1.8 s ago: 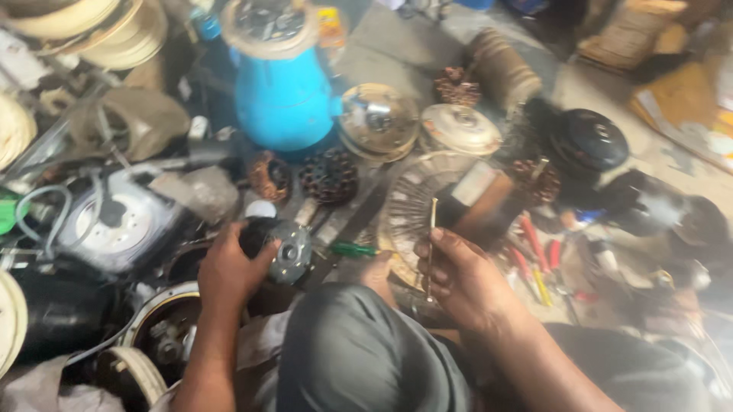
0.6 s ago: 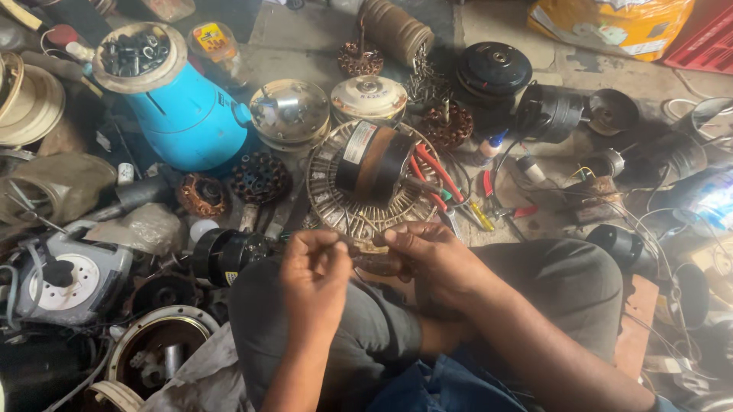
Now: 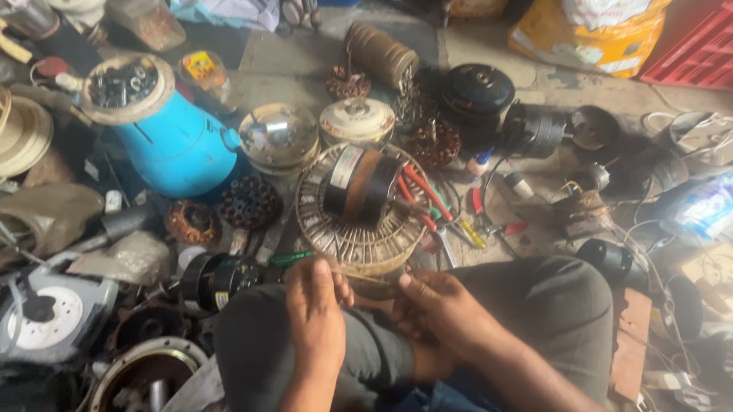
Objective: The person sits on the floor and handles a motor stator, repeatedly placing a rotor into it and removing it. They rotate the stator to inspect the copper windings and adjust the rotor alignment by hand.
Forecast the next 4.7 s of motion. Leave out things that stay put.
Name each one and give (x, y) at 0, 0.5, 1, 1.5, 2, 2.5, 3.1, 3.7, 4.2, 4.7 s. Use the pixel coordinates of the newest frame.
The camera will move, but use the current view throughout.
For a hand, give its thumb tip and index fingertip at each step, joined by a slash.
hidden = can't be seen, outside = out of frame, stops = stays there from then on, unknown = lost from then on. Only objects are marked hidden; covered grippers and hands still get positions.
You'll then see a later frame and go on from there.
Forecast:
long thin metal bolt: (369, 279) (359, 277) (377, 252) (394, 228) (410, 207) hidden hidden hidden hidden hidden
left hand: (320, 263)/(334, 269) (320, 263)/(333, 261) (326, 274)/(346, 290) (361, 276)/(384, 286) (229, 314)/(238, 305) (205, 258)/(211, 249) (340, 162)/(341, 152) (340, 163)/(340, 151) (341, 167)/(339, 153) (341, 170)/(339, 156)
right hand: (406, 275)/(394, 295) (395, 289)/(392, 287) (384, 321)/(383, 307) (400, 310)/(387, 296) (431, 208)/(426, 198) (417, 198)/(410, 188) (415, 191)/(411, 185) (413, 175)/(412, 171) (396, 155)/(404, 152) (416, 169)/(419, 174)

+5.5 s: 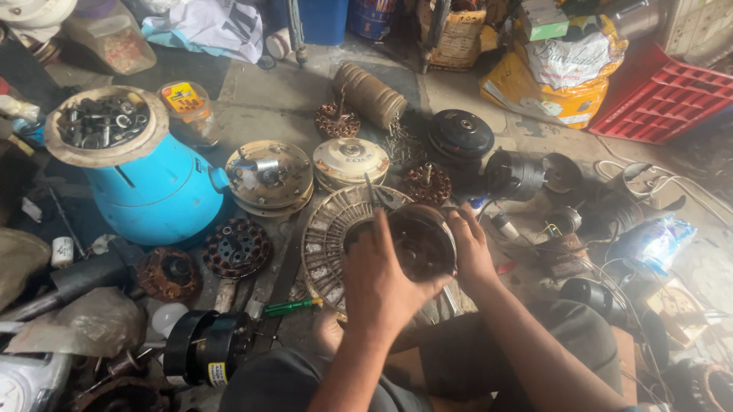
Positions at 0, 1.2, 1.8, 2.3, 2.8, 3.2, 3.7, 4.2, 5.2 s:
black motor with brown band and white label: (407, 244) (389, 245) (393, 262) (415, 235) (415, 235) (425, 235) (417, 235) (409, 236) (409, 236)
left hand: (449, 282)/(382, 210) (250, 281)/(253, 274) (267, 234)/(273, 224) (424, 293)/(439, 270) (446, 278)/(459, 247) (451, 261)/(417, 187) (448, 261)/(397, 192) (447, 262)/(399, 198) (453, 256)/(396, 192)
right hand: (457, 214)/(460, 205) (434, 213)/(425, 208) (445, 226)/(444, 212) (470, 288)/(443, 293) (544, 250)/(532, 246) (545, 291)/(540, 287) (521, 243)/(512, 229) (439, 210)/(434, 206) (431, 193)/(425, 197)

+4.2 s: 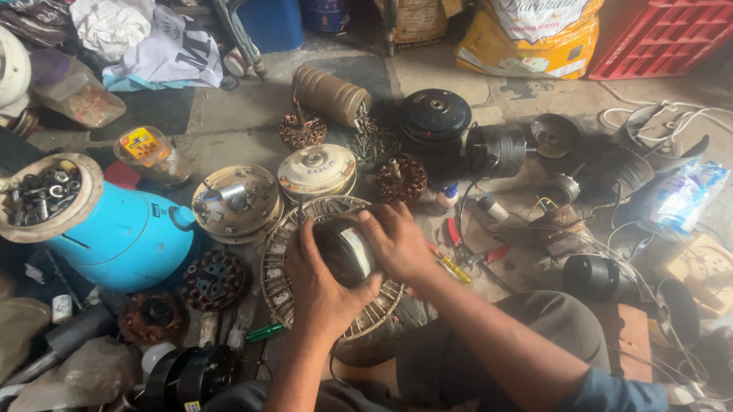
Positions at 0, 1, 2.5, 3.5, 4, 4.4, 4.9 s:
black motor with brown band and white label: (349, 248) (353, 246) (353, 255) (358, 249) (311, 241) stops
left hand: (378, 276)/(309, 218) (378, 270)/(297, 215) (377, 283)/(306, 228) (324, 214)/(317, 214) (271, 204)/(273, 205) (271, 208)/(285, 211) (266, 206)/(276, 204)
right hand: (370, 217)/(373, 212) (372, 196)/(371, 200) (378, 210)/(377, 202) (360, 310)/(408, 246) (303, 298)/(341, 198) (297, 281)/(338, 188) (291, 274)/(339, 186)

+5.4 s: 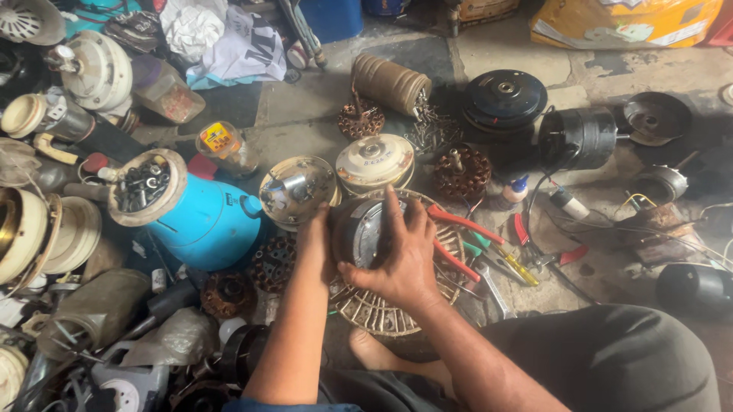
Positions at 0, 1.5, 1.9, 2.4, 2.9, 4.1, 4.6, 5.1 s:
left hand: (322, 204)/(337, 206) (317, 215)/(332, 216) (320, 209)/(331, 208) (321, 209)/(346, 209) (336, 211)/(341, 208) (319, 208)/(335, 207) stops
right hand: (340, 271)/(393, 189) (348, 287)/(383, 193) (347, 287)/(383, 193) (345, 288)/(384, 193) (343, 283)/(390, 191) stops

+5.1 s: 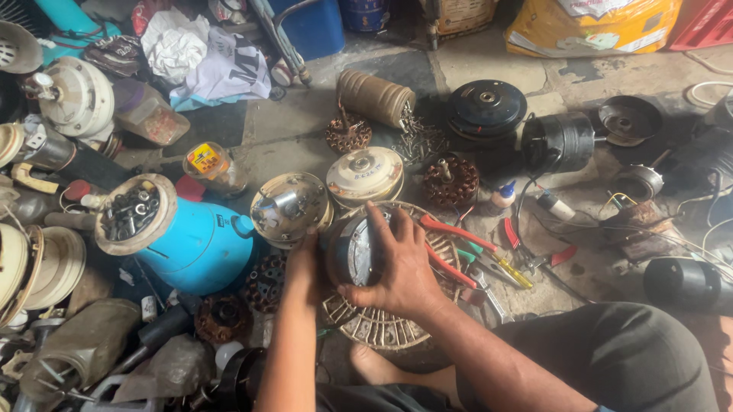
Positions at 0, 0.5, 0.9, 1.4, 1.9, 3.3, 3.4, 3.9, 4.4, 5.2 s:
left hand: (309, 228)/(326, 228) (327, 228)/(335, 225) (312, 227)/(330, 230) (316, 229)/(338, 229) (307, 229)/(321, 234) (317, 230)/(343, 232) (323, 226)/(348, 234) (325, 226)/(348, 224) (320, 228)/(332, 228) (329, 225)/(338, 220)
right hand: (340, 295)/(373, 204) (342, 294)/(381, 205) (341, 290)/(383, 202) (342, 290)/(383, 202) (349, 291)/(382, 206) (356, 292)/(391, 207) (355, 291)/(392, 206) (351, 290)/(390, 205) (352, 292)/(391, 205) (356, 305)/(381, 203)

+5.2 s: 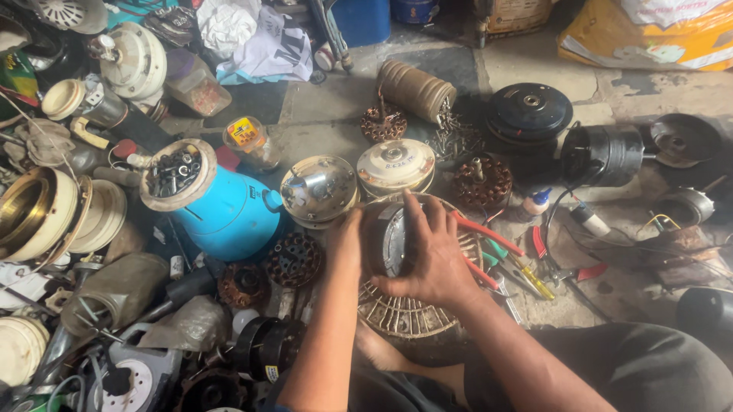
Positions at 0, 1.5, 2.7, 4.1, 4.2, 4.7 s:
black motor with brown band and white label: (389, 239) (385, 239) (395, 255) (407, 245) (408, 243) (413, 231)
left hand: (357, 207)/(366, 203) (348, 211)/(351, 209) (411, 292)/(359, 224) (437, 279)/(361, 236) (437, 281)/(363, 234) (441, 263)/(368, 222)
right hand: (375, 285)/(412, 190) (383, 290)/(394, 199) (650, 305)/(645, 294) (631, 288)/(638, 286) (636, 290)/(642, 287) (522, 256)/(521, 244)

